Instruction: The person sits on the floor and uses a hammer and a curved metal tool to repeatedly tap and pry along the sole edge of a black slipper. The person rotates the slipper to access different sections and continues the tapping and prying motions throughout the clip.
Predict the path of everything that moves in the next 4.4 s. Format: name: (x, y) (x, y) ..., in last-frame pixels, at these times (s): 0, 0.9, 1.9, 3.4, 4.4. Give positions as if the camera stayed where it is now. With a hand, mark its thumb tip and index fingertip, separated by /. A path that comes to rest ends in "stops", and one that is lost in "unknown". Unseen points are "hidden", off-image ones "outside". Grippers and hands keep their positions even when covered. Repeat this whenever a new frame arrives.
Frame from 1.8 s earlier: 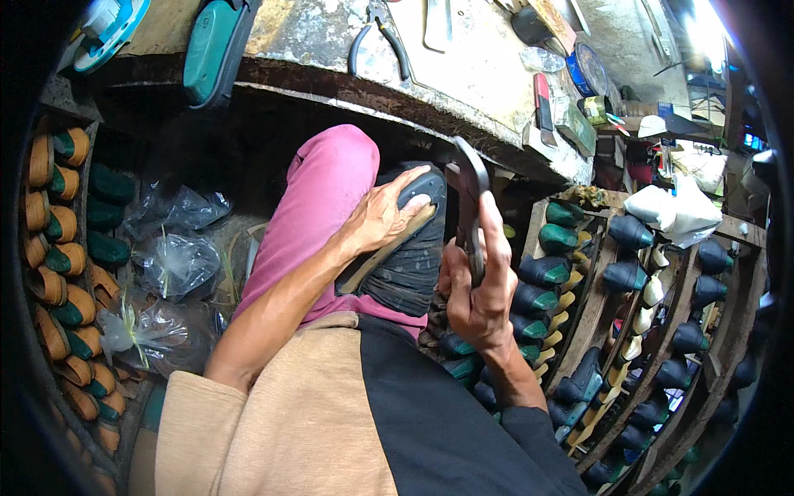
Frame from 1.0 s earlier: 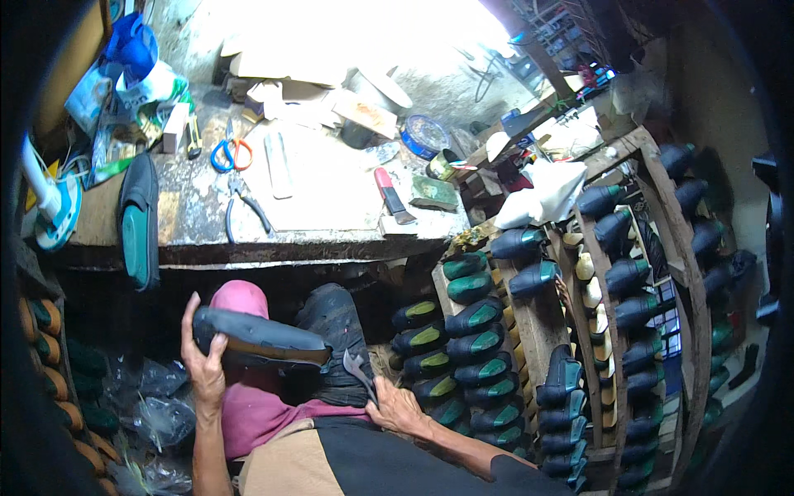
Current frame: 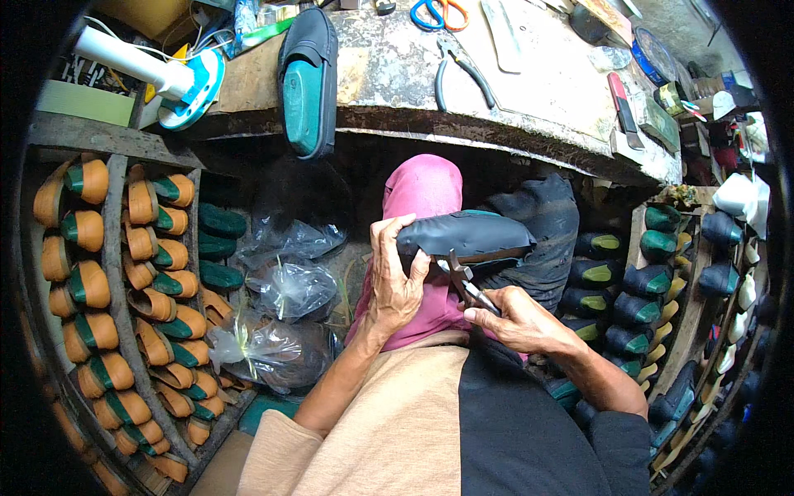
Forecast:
black slipper on green last: (465, 238) (469, 242) (459, 260) (469, 251) (471, 269)
metal lasting pincers with hammer head: (466, 285) (463, 290) (460, 321) (536, 309) (563, 219)
left hand: (430, 249)/(409, 215) (441, 262)/(408, 222) (440, 310)/(399, 260) (491, 175)/(493, 175) (514, 237)/(499, 196)
right hand: (464, 313)/(488, 326) (457, 316)/(474, 325) (457, 322)/(460, 319) (514, 332)/(520, 341) (559, 253)/(572, 260)

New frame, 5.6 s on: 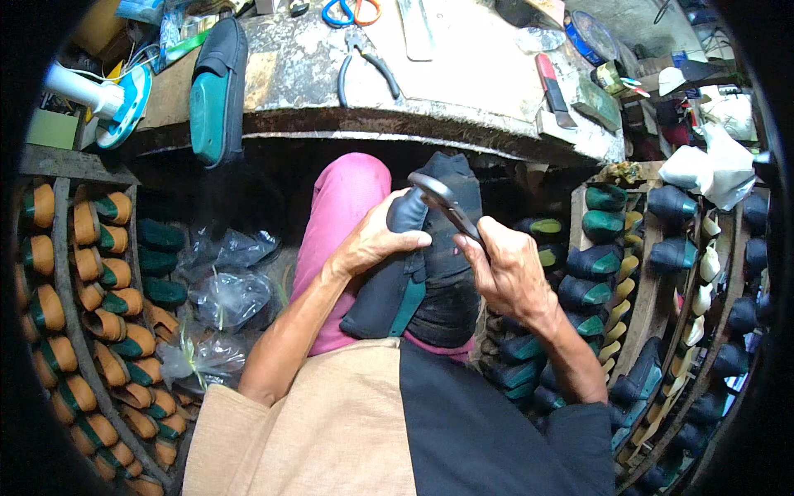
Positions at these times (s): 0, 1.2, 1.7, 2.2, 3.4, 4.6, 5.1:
black slipper on green last: (391, 270) (390, 251) (401, 255) stops
metal lasting pincers with hammer head: (452, 211) (460, 131) (447, 184) (448, 187) (440, 234) (471, 153) (450, 197)
left hand: (429, 242)/(424, 199) (377, 198)/(394, 175) (399, 213)/(404, 190) (404, 217)/(406, 187) (385, 198)/(407, 198) (389, 209)/(405, 185) (407, 224)/(406, 189)
right hand: (453, 245)/(474, 248) (440, 153)/(441, 163) (420, 208)/(418, 218) (419, 211)/(417, 222) (421, 269)/(428, 270) (449, 170)/(451, 178) (424, 221)/(422, 232)

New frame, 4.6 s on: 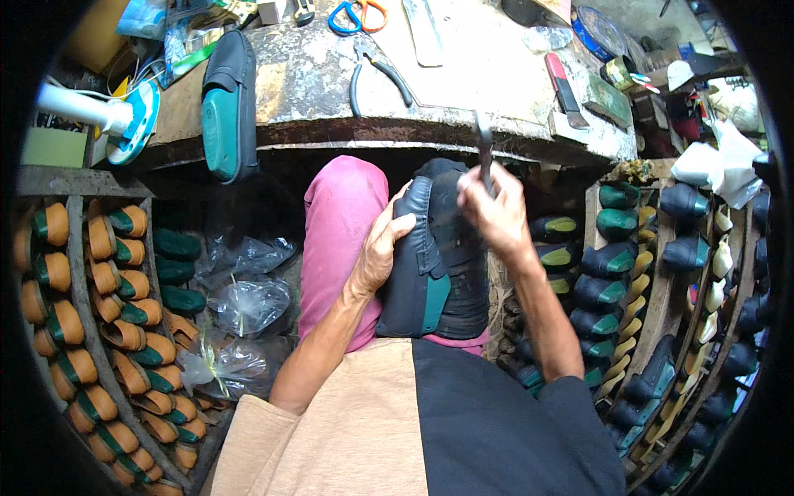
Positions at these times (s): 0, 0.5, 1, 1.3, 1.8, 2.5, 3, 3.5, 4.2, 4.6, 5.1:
metal lasting pincers with hammer head: (485, 159) (466, 203) (465, 203) (464, 203) (463, 233) (446, 240) (475, 200) (483, 62) (460, 181) (461, 205) (461, 204)
left hand: (406, 217)/(421, 192) (424, 231)/(422, 195) (417, 232)/(422, 195) (421, 232)/(423, 193) (418, 226)/(419, 193) (409, 207)/(422, 193) (406, 192)/(425, 179) (405, 185)/(418, 168) (409, 214)/(420, 178) (422, 222)/(432, 185) (419, 221)/(429, 185)
right hand: (464, 176)/(466, 184) (441, 228)/(439, 238) (440, 229)/(438, 238) (437, 229)/(437, 237) (449, 259)/(449, 267) (443, 268)/(449, 267) (470, 231)/(484, 225) (485, 81)/(489, 69) (443, 196)/(442, 200) (438, 217)/(436, 220) (435, 219)/(435, 220)

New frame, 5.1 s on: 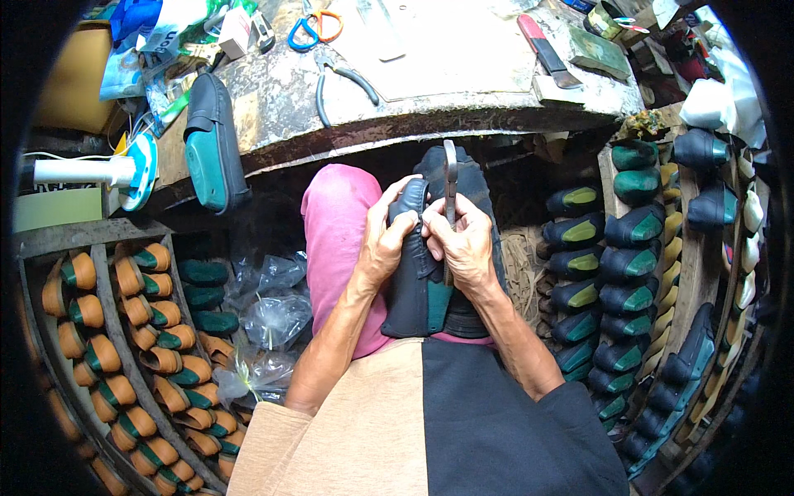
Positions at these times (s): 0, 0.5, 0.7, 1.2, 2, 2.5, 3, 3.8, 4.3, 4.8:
metal lasting pincers with hammer head: (450, 193) (445, 191) (450, 198) (445, 219) (485, 159) (456, 49) (455, 60) (451, 186) (449, 185) (453, 219)
left hand: (411, 218)/(419, 179) (412, 214)/(419, 180) (409, 213)/(419, 177) (415, 213)/(420, 180) (404, 197)/(422, 175) (400, 188)/(420, 176) (396, 208)/(412, 172) (416, 221)/(425, 182) (415, 221)/(424, 184) (411, 207)/(423, 181)
right hand: (425, 213)/(427, 214) (420, 212)/(423, 216) (430, 216)/(428, 219) (440, 247)/(436, 248) (472, 197)/(477, 184) (463, 73)/(467, 66) (453, 91)/(466, 93) (432, 217)/(433, 231) (426, 214)/(429, 228) (441, 257)/(442, 262)

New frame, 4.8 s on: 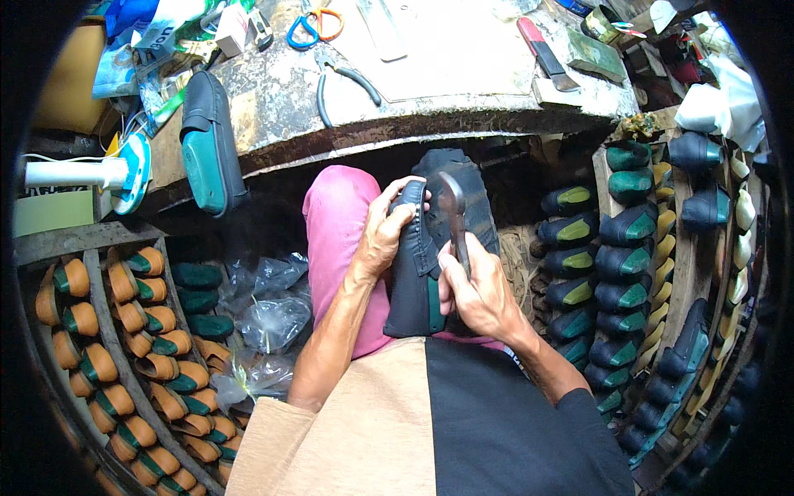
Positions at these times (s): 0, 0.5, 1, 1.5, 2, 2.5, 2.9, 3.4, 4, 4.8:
black slipper on green last: (413, 260) (414, 262) (416, 264) (415, 267) (414, 265) (400, 267) (375, 258) (384, 245) (413, 253) (410, 263)
metal lasting pincers with hammer head: (455, 221) (459, 213) (448, 217) (444, 228) (441, 247) (494, 253) (487, 257) (499, 272) (399, 291) (419, 281)
left hand: (412, 208)/(423, 182) (401, 196)/(421, 179) (393, 179)/(427, 184) (391, 180)/(423, 182) (392, 179)/(423, 179) (392, 212)/(372, 175) (375, 273)/(354, 211) (350, 247)/(324, 217) (364, 253)/(360, 229) (373, 273)/(363, 249)
right hand: (445, 258)/(445, 263) (441, 252)/(445, 250) (449, 244)/(452, 246) (447, 259)/(447, 261) (439, 280)/(440, 279) (482, 276)/(482, 280) (479, 282)/(483, 280) (495, 301)/(502, 305) (398, 323)/(375, 313) (434, 317)/(450, 319)

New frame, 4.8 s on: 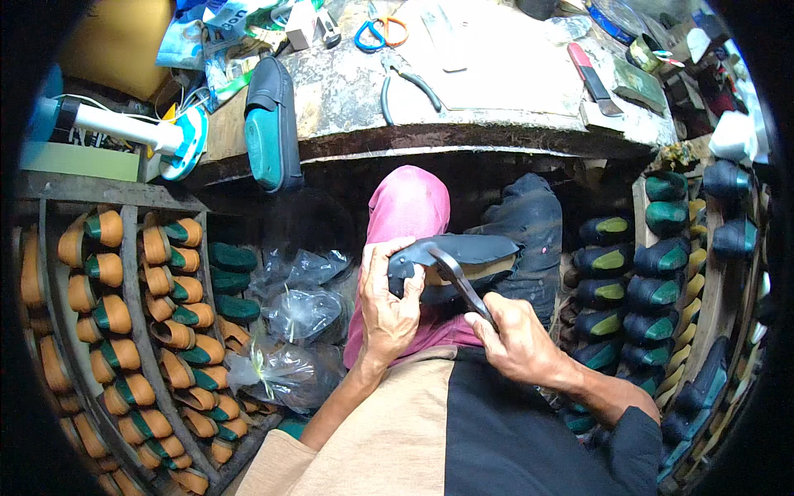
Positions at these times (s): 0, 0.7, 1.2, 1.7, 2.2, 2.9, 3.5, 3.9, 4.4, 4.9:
black slipper on green last: (453, 263) (455, 250) (448, 256) (456, 272) (451, 273) (450, 274) (443, 257) (442, 251) (436, 246) (427, 248)
metal lasting pincers with hammer head: (459, 283) (464, 291) (447, 295) (512, 258) (452, 287) (491, 234) (550, 115) (509, 60) (448, 187) (442, 205)
left hand: (416, 268)/(410, 243) (425, 259)/(394, 214) (426, 249)/(403, 244) (445, 286)/(411, 272) (449, 292)/(415, 273) (449, 289)/(415, 272) (426, 258)/(396, 252) (426, 254)/(397, 247) (429, 252)/(400, 242) (429, 253)/(399, 241)
right hand: (469, 320)/(484, 324) (460, 314)/(467, 312) (454, 320)/(458, 319) (511, 315)/(509, 335) (463, 310)/(479, 334) (463, 290)/(473, 313) (530, 159)/(533, 150) (513, 79)/(519, 72) (441, 222)/(442, 225) (431, 244)/(434, 241)

